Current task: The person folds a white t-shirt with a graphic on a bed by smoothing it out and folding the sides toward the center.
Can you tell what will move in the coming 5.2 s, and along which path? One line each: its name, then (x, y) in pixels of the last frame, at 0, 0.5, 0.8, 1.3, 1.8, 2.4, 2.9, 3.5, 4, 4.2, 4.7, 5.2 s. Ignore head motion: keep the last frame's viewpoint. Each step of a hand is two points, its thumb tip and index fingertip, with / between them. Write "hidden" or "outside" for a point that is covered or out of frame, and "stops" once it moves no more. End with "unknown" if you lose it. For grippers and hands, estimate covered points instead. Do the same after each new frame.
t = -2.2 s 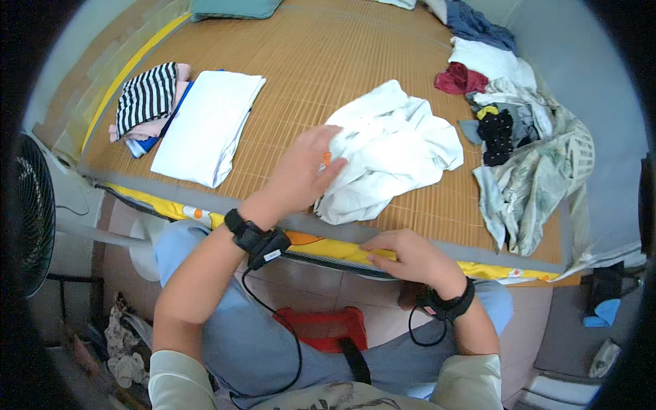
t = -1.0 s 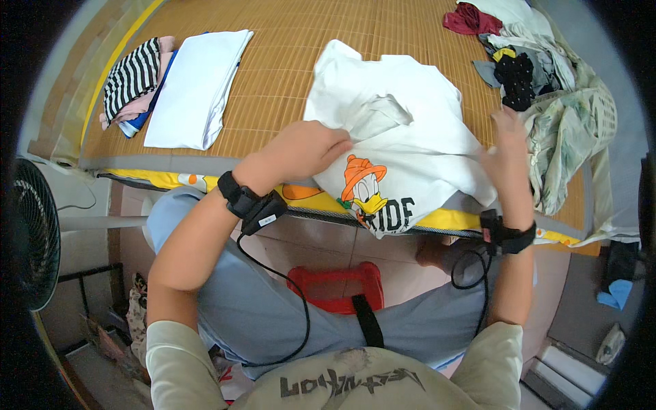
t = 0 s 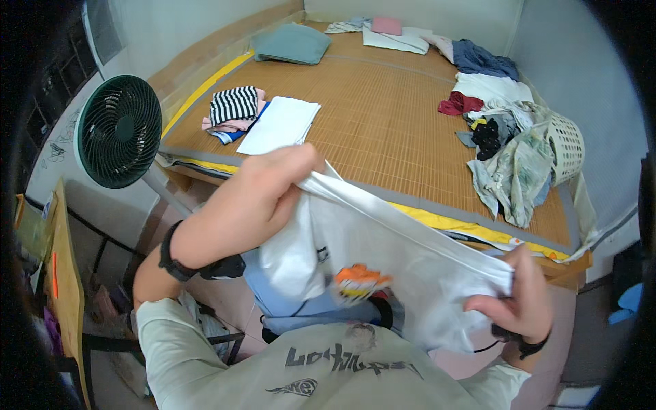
white t-shirt with cartoon duck graphic: (379, 261) (439, 125) (481, 68) (537, 154) (378, 173) (385, 176) (381, 163) (390, 151) (387, 153) (386, 149) stops
left hand: (293, 188)/(312, 173) outside outside (499, 84)/(500, 72) (316, 186)/(312, 177) (358, 177)/(334, 143) (361, 149)/(346, 119) (334, 203)/(332, 202) (336, 147)/(330, 149) (331, 143)/(331, 142) (334, 157)/(329, 155) (331, 164)/(329, 167)
right hand: (462, 315)/(496, 264) (564, 121)/(566, 77) (583, 71)/(586, 49) (567, 57)/(552, 38) (362, 120)/(350, 117) (426, 179)/(441, 166) (399, 210)/(411, 197) (459, 188)/(460, 186) (452, 203)/(459, 205) (472, 181)/(474, 185) (476, 166)/(481, 170) (456, 209)/(460, 215)

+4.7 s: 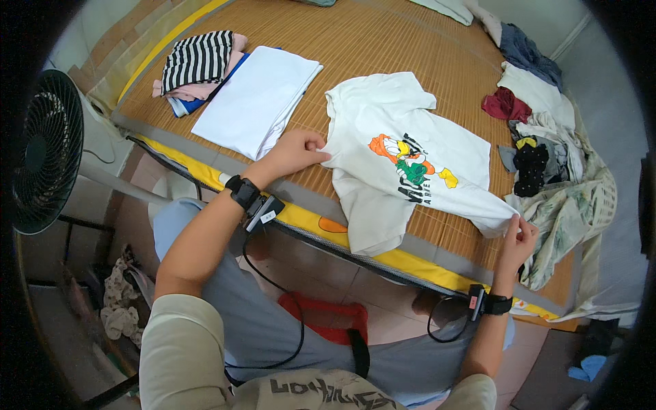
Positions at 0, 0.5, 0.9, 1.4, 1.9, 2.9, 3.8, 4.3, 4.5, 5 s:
white t-shirt with cartoon duck graphic: (410, 161) (407, 163) (407, 160) (399, 163) (402, 176) stops
left hand: (327, 156)/(322, 149) (322, 166)/(319, 168) (321, 126)/(330, 138) (362, 251)/(363, 232) (312, 263)/(311, 256) (304, 177)/(291, 170) (350, 264)/(367, 249) (350, 269)/(358, 266) (348, 245)/(354, 243) (336, 249)/(355, 204)
right hand: (514, 215)/(517, 217) (471, 252)/(473, 259) (511, 227)/(501, 227) (502, 222)/(495, 226) (511, 219)/(502, 222) (482, 272)/(487, 262) (458, 216)/(470, 201) (443, 237)/(444, 226) (460, 221)/(462, 215) (469, 245)/(481, 256)

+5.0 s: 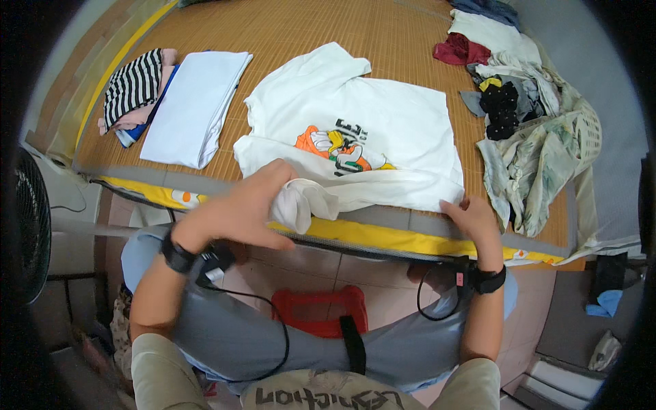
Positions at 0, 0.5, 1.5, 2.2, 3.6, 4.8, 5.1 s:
left hand: (290, 241)/(297, 187) (259, 159)/(259, 152) (229, 149)/(224, 159) (322, 190)/(313, 148) (241, 102)/(252, 91) (232, 106)/(244, 92) (233, 99)/(241, 92)
right hand: (446, 203)/(464, 212) (469, 195)/(470, 203) (471, 205)/(474, 213) (421, 185)/(430, 164) (460, 112)/(445, 122) (450, 101)/(441, 103) (450, 76)/(444, 80)

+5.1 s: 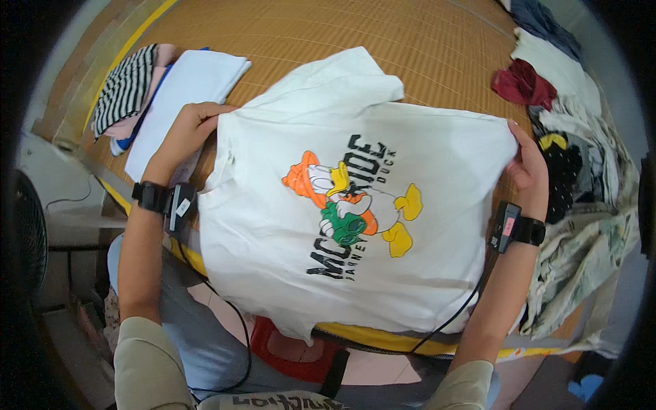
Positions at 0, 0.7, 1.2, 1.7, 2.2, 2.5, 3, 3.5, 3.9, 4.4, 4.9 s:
white t-shirt with cartoon duck graphic: (351, 203) (349, 198) (351, 193) (354, 200) (343, 216) (343, 220) (348, 218) (344, 226) (352, 206) (359, 194) (362, 199)
left hand: (220, 119)/(233, 108) (232, 125)/(240, 107) (219, 104)/(221, 98) (231, 97)/(238, 74) (321, 315)/(313, 296) (312, 338)/(315, 317) (277, 314)/(290, 311) (279, 338)/(283, 331) (317, 290)/(313, 279) (319, 276)/(317, 272) (316, 288)/(311, 281)
right hand: (509, 123)/(500, 125) (528, 125)/(508, 111) (534, 122)/(513, 105) (565, 131)/(556, 120) (437, 328)/(444, 314) (448, 320)/(452, 311) (466, 319)/(468, 317) (444, 326)/(459, 327) (466, 279)/(474, 275) (474, 254)/(478, 257) (490, 249)/(492, 251)

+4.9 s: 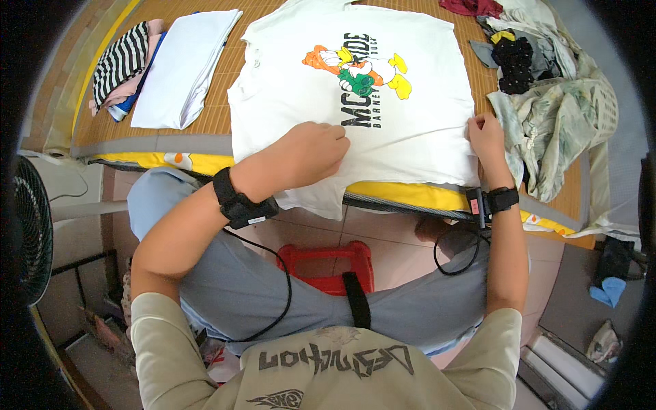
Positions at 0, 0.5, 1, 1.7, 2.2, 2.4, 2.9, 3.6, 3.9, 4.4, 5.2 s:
left hand: (338, 160)/(332, 153) (356, 183)/(352, 177) (360, 145)/(361, 128) (353, 113)/(354, 73) (355, 116)/(355, 76) (354, 115)/(355, 75) (358, 114)/(356, 71) (304, 128)/(283, 87) (293, 138)/(272, 101) (302, 141)/(279, 103) (349, 157)/(321, 115)
right hand: (472, 118)/(475, 123) (468, 169)/(477, 173) (468, 172)/(471, 176) (474, 182)/(482, 187) (465, 156)/(474, 167) (463, 157)/(472, 167) (434, 111)/(449, 88) (431, 109)/(447, 80) (363, 117)/(368, 83) (340, 108)/(349, 76) (304, 87)/(305, 58)

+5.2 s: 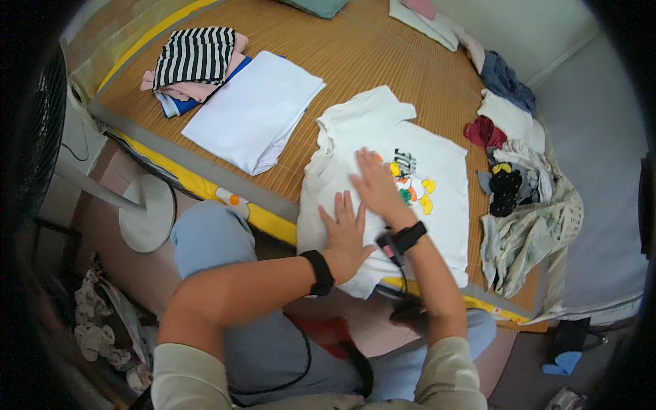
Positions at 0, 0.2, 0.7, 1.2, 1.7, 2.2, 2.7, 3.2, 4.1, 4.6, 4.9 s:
left hand: (372, 248)/(360, 207) (370, 244)/(359, 204) (362, 243)/(354, 206) (361, 244)/(353, 206) (375, 247)/(370, 209) (366, 247)/(362, 210) (368, 243)/(366, 208) (362, 176)/(356, 144) (367, 196)/(371, 165) (375, 200)/(376, 167) (377, 217)/(385, 182)
right hand: (354, 178)/(361, 153) (418, 184)/(429, 169) (335, 174)/(340, 146) (414, 155)/(424, 138) (458, 176)/(468, 169) (351, 159)/(351, 135) (369, 170)/(377, 144) (443, 218)/(457, 206) (429, 237)/(449, 220) (430, 267)/(440, 241) (440, 259)/(445, 250)

